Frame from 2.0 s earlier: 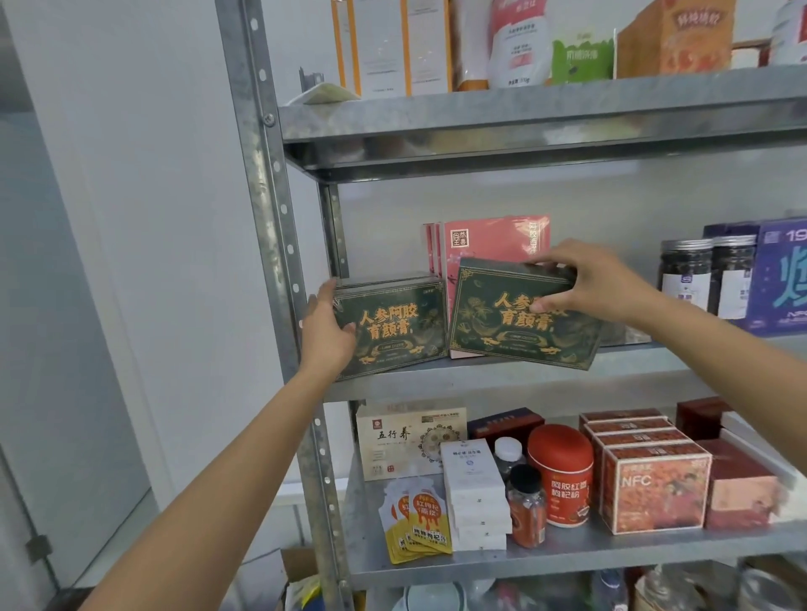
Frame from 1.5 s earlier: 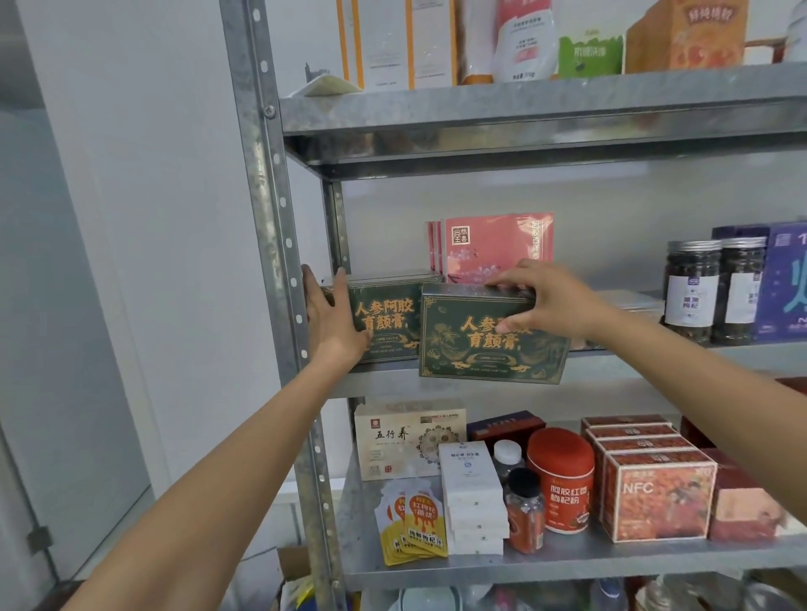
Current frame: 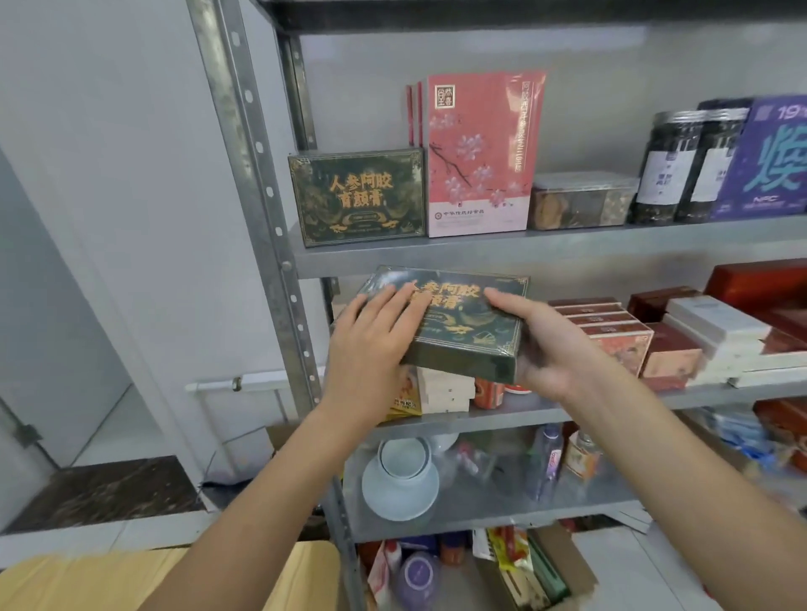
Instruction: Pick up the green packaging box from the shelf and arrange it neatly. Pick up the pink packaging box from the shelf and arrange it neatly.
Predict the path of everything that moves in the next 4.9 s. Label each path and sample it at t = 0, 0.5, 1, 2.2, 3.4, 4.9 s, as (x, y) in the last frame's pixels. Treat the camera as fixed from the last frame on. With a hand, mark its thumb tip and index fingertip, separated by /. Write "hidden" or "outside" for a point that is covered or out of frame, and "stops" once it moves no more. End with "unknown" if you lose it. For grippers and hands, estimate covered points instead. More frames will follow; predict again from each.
dark green box with gold lettering: (441, 321) (421, 307) (425, 331) (426, 245) (357, 201) (353, 201)
pink cherry blossom box: (483, 155) (483, 155) (483, 155) (483, 155) (483, 155) (541, 242)
left hand: (406, 352)/(419, 296) (451, 348)/(420, 323) (358, 339)/(359, 322) (352, 245)/(336, 206) (388, 200)/(364, 153) (491, 172)/(465, 186)
right hand: (480, 292)/(465, 306) (487, 357)/(455, 352) (478, 355)/(470, 337) (446, 273)/(485, 232) (463, 106)/(498, 43) (563, 326)/(564, 296)

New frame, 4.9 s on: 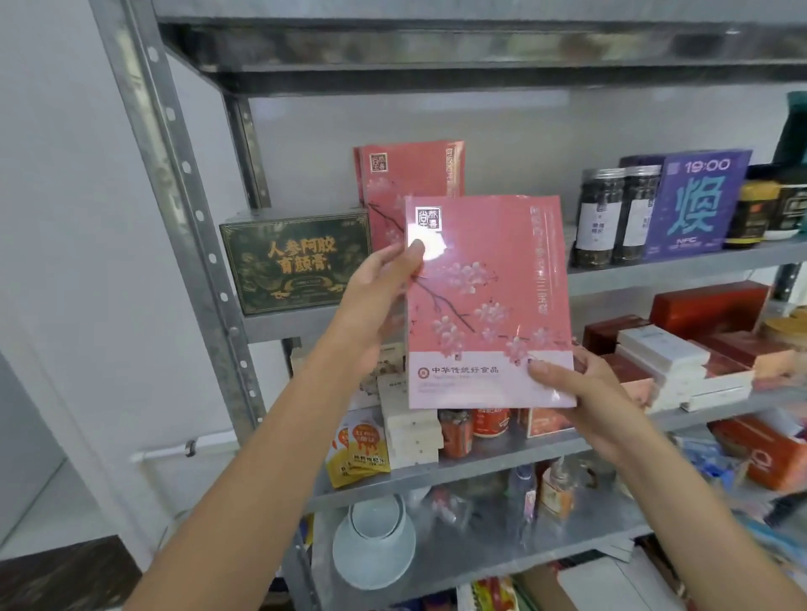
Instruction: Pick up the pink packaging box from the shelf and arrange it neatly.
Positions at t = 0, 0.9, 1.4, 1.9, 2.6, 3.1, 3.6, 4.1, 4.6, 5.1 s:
pink cherry blossom box: (488, 302) (554, 376) (571, 421) (586, 415) (632, 368) (590, 332) (546, 325) (464, 313) (421, 293) (391, 302)
pink cherry blossom box: (406, 183) (406, 183) (406, 183) (406, 183) (406, 183) (406, 183) (406, 183) (406, 183) (406, 183) (427, 208)
left hand: (432, 241)/(413, 248) (643, 434)/(521, 355) (569, 429)/(558, 418) (580, 419)/(506, 371) (663, 462)/(604, 348) (553, 388)/(526, 345) (508, 356)/(447, 287) (439, 288)/(433, 214) (405, 279)/(403, 222) (376, 294)/(371, 240)
right hand: (517, 385)/(517, 349) (547, 456)/(580, 413) (618, 452)/(600, 422) (617, 453)/(581, 454) (625, 341)/(639, 339) (623, 315)/(656, 246) (554, 313)/(563, 240) (463, 303)/(466, 232) (454, 183)/(443, 133) (438, 203)/(434, 136)

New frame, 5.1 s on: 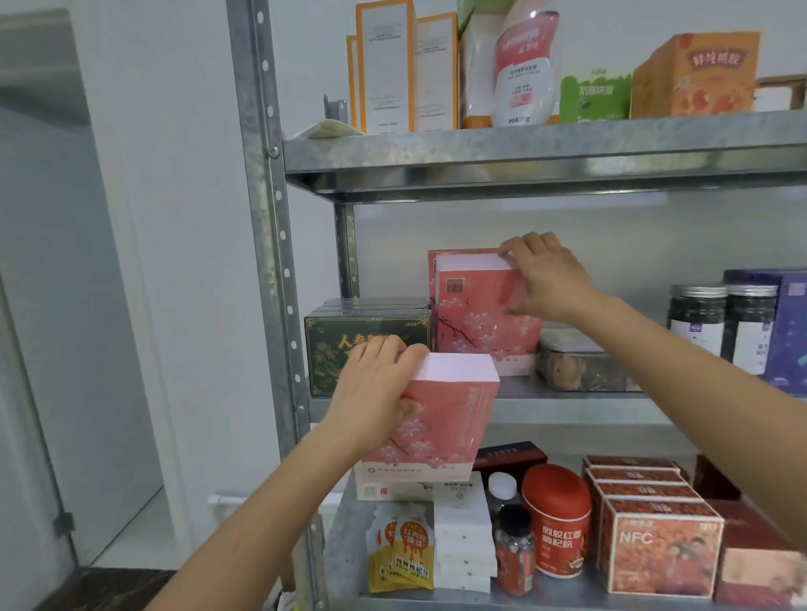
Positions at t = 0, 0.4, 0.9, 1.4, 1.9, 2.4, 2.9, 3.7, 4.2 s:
pink cherry blossom box: (429, 417) (419, 424) (455, 382) (509, 336) (504, 332) (503, 300) (503, 300) (503, 300) hidden
pink cherry blossom box: (487, 315) (497, 316) (677, 266) (669, 353) (603, 374) (563, 403) (540, 382) (556, 377) (543, 350)
left hand: (425, 398)/(426, 344) (412, 396)/(413, 343) (435, 347)/(423, 283) (494, 289)/(487, 241) (480, 290)/(485, 236) (548, 387)/(521, 344) (521, 351)/(459, 318) (535, 386)/(531, 377) (508, 364)/(499, 346)
right hand: (499, 310)/(499, 249) (518, 315)/(517, 271) (715, 307)/(768, 236) (724, 382)/(736, 305) (645, 382)/(645, 315) (597, 372)/(607, 281) (575, 469)/(585, 431) (617, 412)/(589, 397) (596, 402)/(572, 390)

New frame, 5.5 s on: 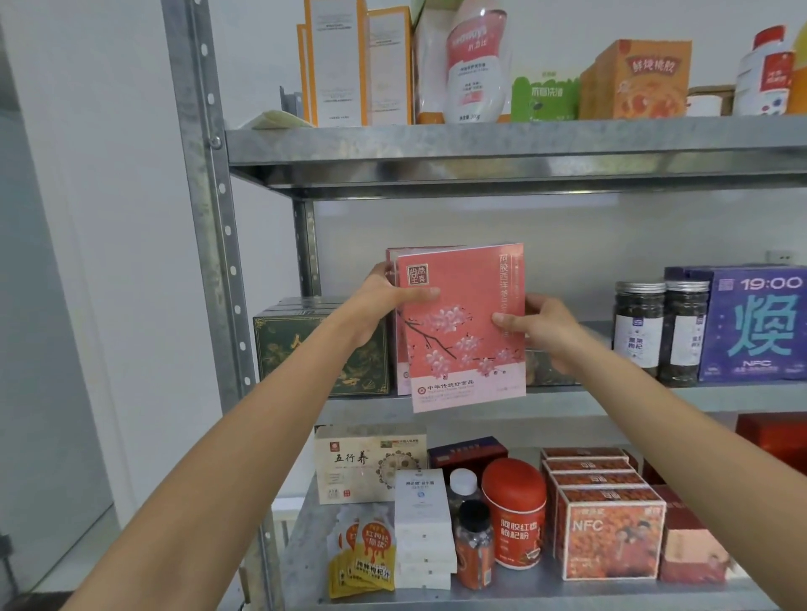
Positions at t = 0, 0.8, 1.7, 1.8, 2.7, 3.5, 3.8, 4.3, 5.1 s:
pink cherry blossom box: (396, 321) (398, 342) (336, 413) (336, 405) hidden hidden hidden hidden (416, 325)
pink cherry blossom box: (462, 328) (466, 366) (364, 423) (362, 411) (351, 350) (351, 380) (350, 382) (400, 358) (492, 331)
pink cherry blossom box: hidden hidden (431, 303) (431, 303) (434, 304) (431, 304) (432, 305) (467, 278) (634, 289)
left hand: (447, 294)/(413, 269) (478, 310)/(415, 255) (391, 393)/(367, 337) (387, 394)/(366, 335) (368, 358)/(359, 313) (366, 358)/(354, 314) (356, 357)/(340, 313) (377, 328)/(352, 289) (464, 287)/(418, 257)
right hand: (491, 317)/(496, 304) (501, 363)/(501, 327) (464, 306)/(476, 253) (449, 302)/(462, 244) (427, 287)/(432, 241) (419, 281)/(446, 257) (434, 263)/(473, 234) (479, 259)/(504, 260) (667, 236)/(701, 245)

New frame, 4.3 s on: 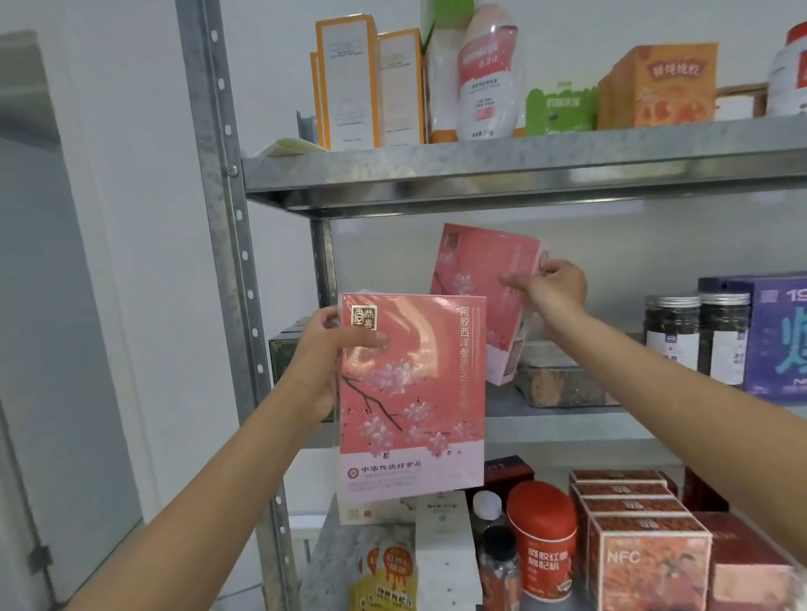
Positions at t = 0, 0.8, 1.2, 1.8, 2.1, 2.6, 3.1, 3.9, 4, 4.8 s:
pink cherry blossom box: (412, 396) (510, 363) (512, 346) (474, 349) (467, 344) (467, 345) (454, 370) stops
pink cherry blossom box: (485, 296) (668, 307) (660, 336) (605, 361) (577, 368) (562, 377) (547, 380) (532, 378) (530, 383) (516, 379)
left hand: (391, 354)/(366, 311) (481, 309)/(434, 277) (489, 299)/(449, 258) (448, 310)/(430, 262) (444, 307)/(427, 267) (431, 326)/(414, 260) (493, 368)/(481, 351) (608, 393)/(547, 344) (616, 394)/(555, 362) (491, 386)/(455, 358)
right hand: (498, 276)/(524, 276) (701, 250)/(740, 258) (701, 274)/(733, 264) (645, 305)/(660, 283) (617, 321)/(624, 296) (598, 329)/(608, 306) (589, 335)/(590, 315) (526, 435)/(575, 394) (522, 466)/(562, 411) (557, 470)/(560, 413)

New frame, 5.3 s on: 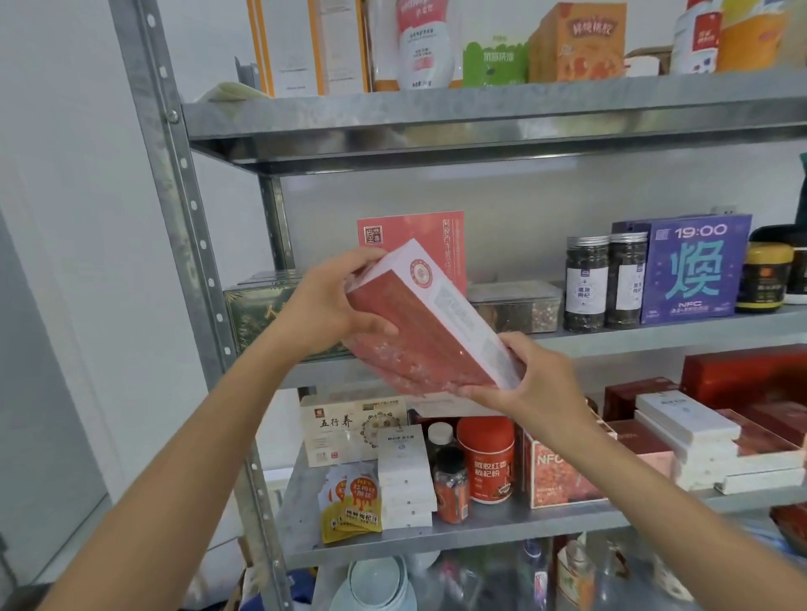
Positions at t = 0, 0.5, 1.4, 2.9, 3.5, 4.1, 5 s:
pink cherry blossom box: (429, 328) (419, 284) (418, 272) (408, 282) stops
pink cherry blossom box: hidden hidden hidden (476, 275) (476, 280) (478, 277) (492, 229)
left hand: (394, 334)/(399, 261) (423, 263)/(418, 222) (431, 249)/(432, 224) (420, 260)/(426, 214) (420, 261)/(424, 212) (421, 261)/(427, 216) (420, 261)/(428, 218)
right hand: (451, 392)/(481, 347) (447, 315)/(489, 247) (427, 271)/(446, 233) (474, 264)/(487, 277) (470, 270)/(497, 274) (468, 282)/(501, 276) (498, 212)/(507, 214)

